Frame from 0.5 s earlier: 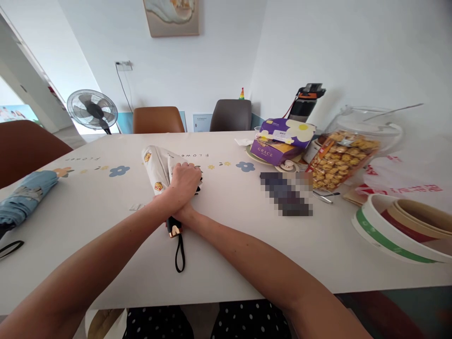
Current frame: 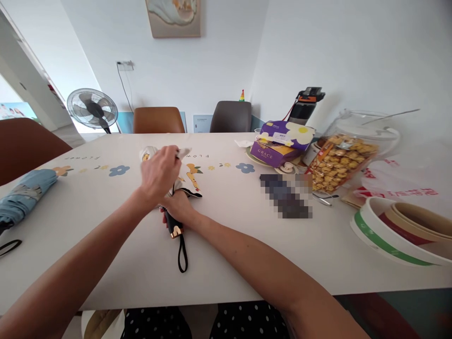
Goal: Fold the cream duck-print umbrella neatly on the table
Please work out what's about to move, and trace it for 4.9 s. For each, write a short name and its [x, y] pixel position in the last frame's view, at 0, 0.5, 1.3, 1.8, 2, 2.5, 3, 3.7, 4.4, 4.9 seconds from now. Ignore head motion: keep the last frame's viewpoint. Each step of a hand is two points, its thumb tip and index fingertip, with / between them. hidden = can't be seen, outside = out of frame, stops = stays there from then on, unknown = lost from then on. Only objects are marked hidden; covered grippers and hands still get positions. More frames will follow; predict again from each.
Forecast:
cream duck-print umbrella: [173, 183] [165, 179] [162, 182] [161, 184] [161, 184] [160, 183] [162, 182] [159, 181] [165, 181] [165, 181]
left hand: [174, 159]/[177, 153] [120, 169]/[122, 151] [133, 200]/[135, 206] [132, 202]/[132, 209] [136, 202]/[136, 209] [150, 197]/[153, 200] [161, 195]/[165, 193] unknown
right hand: [156, 201]/[163, 205] [156, 197]/[164, 203] [157, 192]/[164, 202] [164, 183]/[167, 200] [168, 180]/[167, 201] [157, 195]/[164, 204] [159, 192]/[165, 203] stops

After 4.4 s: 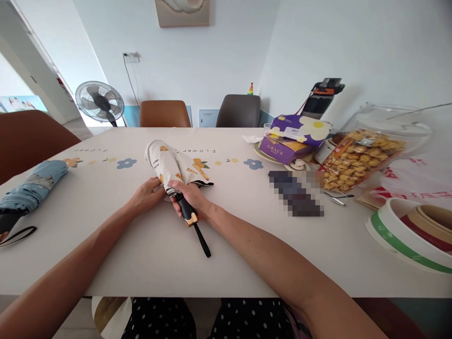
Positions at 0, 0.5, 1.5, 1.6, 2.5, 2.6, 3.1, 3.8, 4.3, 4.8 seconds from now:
left hand: [164, 187]/[168, 188] [144, 177]/[154, 176] [148, 177]/[159, 177] [149, 177]/[160, 176] [153, 179]/[162, 177] [153, 180]/[162, 177] [157, 180]/[164, 177] stops

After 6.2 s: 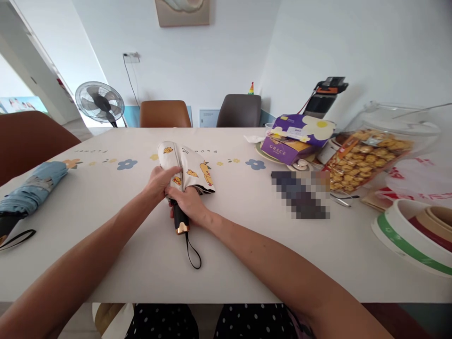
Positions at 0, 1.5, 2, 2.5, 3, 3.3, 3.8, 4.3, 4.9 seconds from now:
left hand: [183, 168]/[179, 169] [202, 187]/[206, 171] [203, 176]/[204, 173] [152, 157]/[154, 158] [148, 175]/[148, 177] [149, 175]/[149, 175] [149, 175]/[149, 166] [151, 179]/[156, 174] [164, 169]/[165, 161]

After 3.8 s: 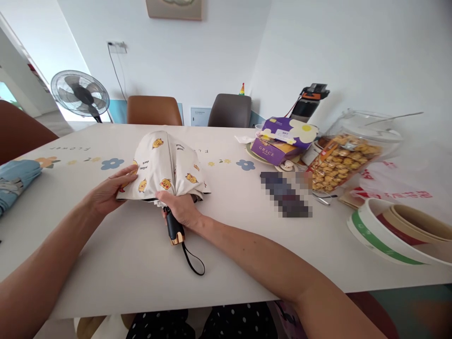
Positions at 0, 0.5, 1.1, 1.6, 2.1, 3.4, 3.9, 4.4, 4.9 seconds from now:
cream duck-print umbrella: [167, 176] [171, 175] [176, 176] [172, 176] [163, 177] [177, 169] [183, 169] [187, 169] [169, 165]
left hand: [137, 176]/[137, 167] [140, 180]/[145, 175] [153, 170]/[154, 161] [172, 164]/[170, 166] [160, 162]/[166, 166] [195, 178]/[194, 158] unknown

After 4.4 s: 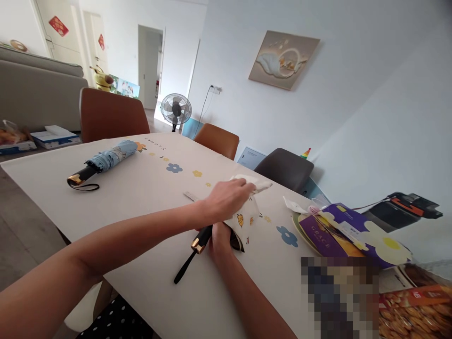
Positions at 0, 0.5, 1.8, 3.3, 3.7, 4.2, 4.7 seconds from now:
cream duck-print umbrella: [234, 212] [222, 200] [218, 201] [211, 204] [215, 206] [219, 213] [222, 216]
left hand: [242, 193]/[250, 193] [198, 181]/[202, 179] [215, 201]/[217, 191] [215, 191]/[213, 193] [216, 191]/[213, 191] [226, 224]/[234, 222] [228, 198]/[233, 198]
right hand: [212, 208]/[207, 209] [208, 210]/[206, 218] [206, 210]/[206, 224] [191, 210]/[192, 216] [193, 211]/[192, 219] unknown

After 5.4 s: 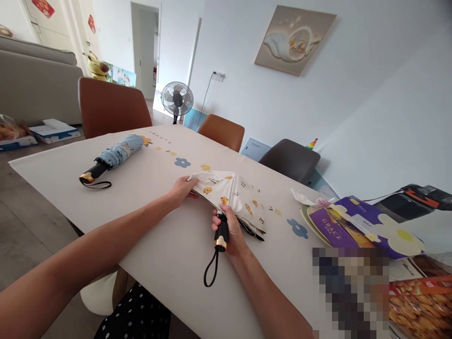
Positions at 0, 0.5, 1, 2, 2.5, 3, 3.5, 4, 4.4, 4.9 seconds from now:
cream duck-print umbrella: [227, 200] [237, 199] [235, 199] [224, 195] [233, 203] [233, 205] [229, 200] [228, 199] [233, 201] [220, 200]
left hand: [201, 180]/[201, 183] [210, 188]/[217, 183] [237, 181]/[232, 181] [221, 152]/[220, 153] [246, 207]/[249, 197] [233, 205]/[241, 209] [213, 179]/[208, 179] [191, 179]/[190, 173] [229, 198]/[230, 187] [225, 172]/[224, 174]
right hand: [222, 202]/[221, 208] [227, 202]/[223, 210] [216, 207]/[212, 218] [205, 217]/[204, 221] [216, 203]/[211, 207] unknown

